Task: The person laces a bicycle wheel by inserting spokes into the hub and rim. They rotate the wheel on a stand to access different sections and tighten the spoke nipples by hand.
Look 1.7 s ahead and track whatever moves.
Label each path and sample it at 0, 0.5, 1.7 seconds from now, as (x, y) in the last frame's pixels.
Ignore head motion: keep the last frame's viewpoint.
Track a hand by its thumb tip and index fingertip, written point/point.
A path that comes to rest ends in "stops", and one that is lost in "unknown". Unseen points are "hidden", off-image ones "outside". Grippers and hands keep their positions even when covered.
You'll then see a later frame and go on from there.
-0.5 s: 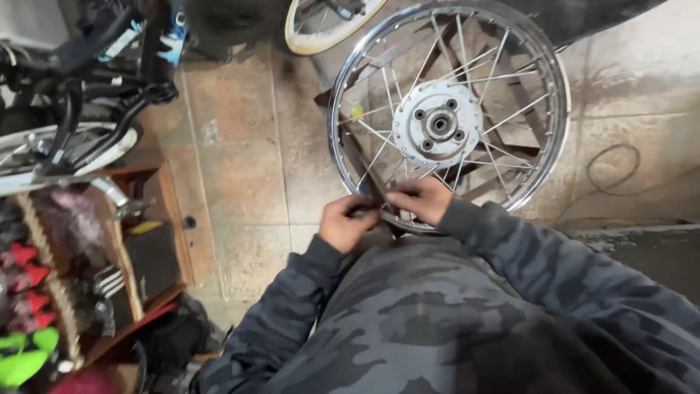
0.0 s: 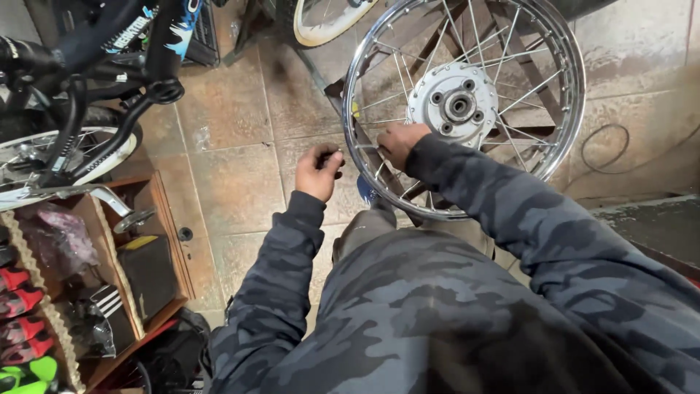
thin silver spoke: (369, 147) (365, 155) (363, 168)
left hand: (341, 154)/(336, 150) (338, 153)/(335, 148) (342, 174)/(333, 167)
right hand: (382, 148)/(388, 144) (375, 159)/(386, 153) (375, 169)/(383, 163)

